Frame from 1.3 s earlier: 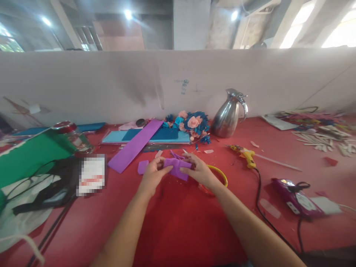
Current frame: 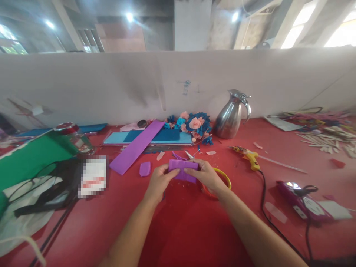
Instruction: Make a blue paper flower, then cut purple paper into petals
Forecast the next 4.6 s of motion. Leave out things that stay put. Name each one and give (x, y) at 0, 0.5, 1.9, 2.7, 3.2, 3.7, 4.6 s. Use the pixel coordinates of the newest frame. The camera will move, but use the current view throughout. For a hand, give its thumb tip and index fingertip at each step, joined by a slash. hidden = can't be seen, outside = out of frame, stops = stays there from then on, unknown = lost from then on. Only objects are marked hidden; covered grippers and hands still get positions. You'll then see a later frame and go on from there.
folded purple paper piece: (183, 170) (171, 159) (160, 157) (160, 158) (165, 162) (166, 165) (177, 171)
scissors with yellow and red handles: (211, 176) (205, 173) (181, 186) (180, 186) (184, 185) (184, 184) (192, 167)
left hand: (181, 170)/(182, 166) (171, 161)/(170, 160) (159, 160)/(156, 157) (159, 159)/(157, 157) (164, 163)/(160, 160) (166, 163)/(163, 160) (183, 170)/(183, 166)
right hand: (183, 170)/(184, 168) (212, 182)/(209, 172) (177, 182)/(177, 183) (174, 180)/(179, 188) (176, 181)/(182, 190) (178, 178)/(180, 186) (185, 165)/(190, 168)

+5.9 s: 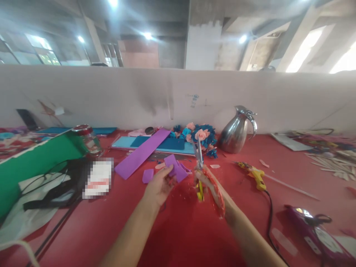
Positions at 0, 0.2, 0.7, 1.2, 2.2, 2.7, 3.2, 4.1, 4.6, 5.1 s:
folded purple paper piece: (172, 165) (171, 160) (169, 162) (183, 177) (170, 168) (170, 170) (170, 170) (167, 168) stops
scissors with yellow and red handles: (203, 176) (197, 184) (195, 185) (204, 178) (189, 195) stops
left hand: (173, 166)/(171, 166) (171, 161)/(168, 160) (173, 166)/(169, 165) (181, 176)/(181, 174) (173, 167)/(172, 165) (174, 169)/(173, 167) (173, 170)/(172, 169) (170, 167)/(168, 167) (168, 163)/(167, 162) (170, 166)/(167, 166)
right hand: (197, 173)/(195, 173) (191, 182)/(187, 182) (189, 183)/(187, 189) (194, 178)/(193, 172) (181, 198)/(181, 199) (183, 194)/(182, 198) (185, 190)/(182, 195) (182, 189)/(185, 198) (181, 189)/(186, 201) (189, 188)/(183, 197)

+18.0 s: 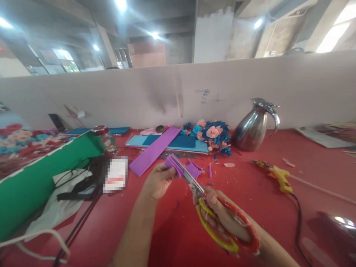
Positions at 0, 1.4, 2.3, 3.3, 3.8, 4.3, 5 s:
folded purple paper piece: (174, 165) (199, 175) (200, 175) (203, 178) (203, 179) (200, 179) (203, 174)
scissors with yellow and red handles: (207, 200) (244, 186) stops
left hand: (178, 169)/(178, 168) (203, 177)/(202, 170) (201, 176)/(201, 174) (204, 180)/(204, 175) (203, 180)/(203, 175) (201, 181)/(201, 176) unknown
right hand: (207, 192)/(197, 206) (205, 177)/(204, 179) (206, 176)/(204, 181) (207, 179)/(207, 184) (206, 182)/(207, 185) (206, 183)/(207, 185) (204, 184)/(206, 182)

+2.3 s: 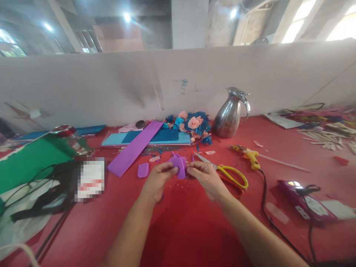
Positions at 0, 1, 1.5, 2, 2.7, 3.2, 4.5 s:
folded purple paper piece: (180, 168) (183, 170) (182, 171) (180, 171) (182, 166) (187, 161) (185, 164)
right hand: (185, 168)/(184, 173) (186, 171)/(187, 175) (185, 173)/(186, 176) (185, 174)/(186, 176) (183, 175)/(185, 173) (189, 168)/(187, 168) (190, 165)/(191, 169)

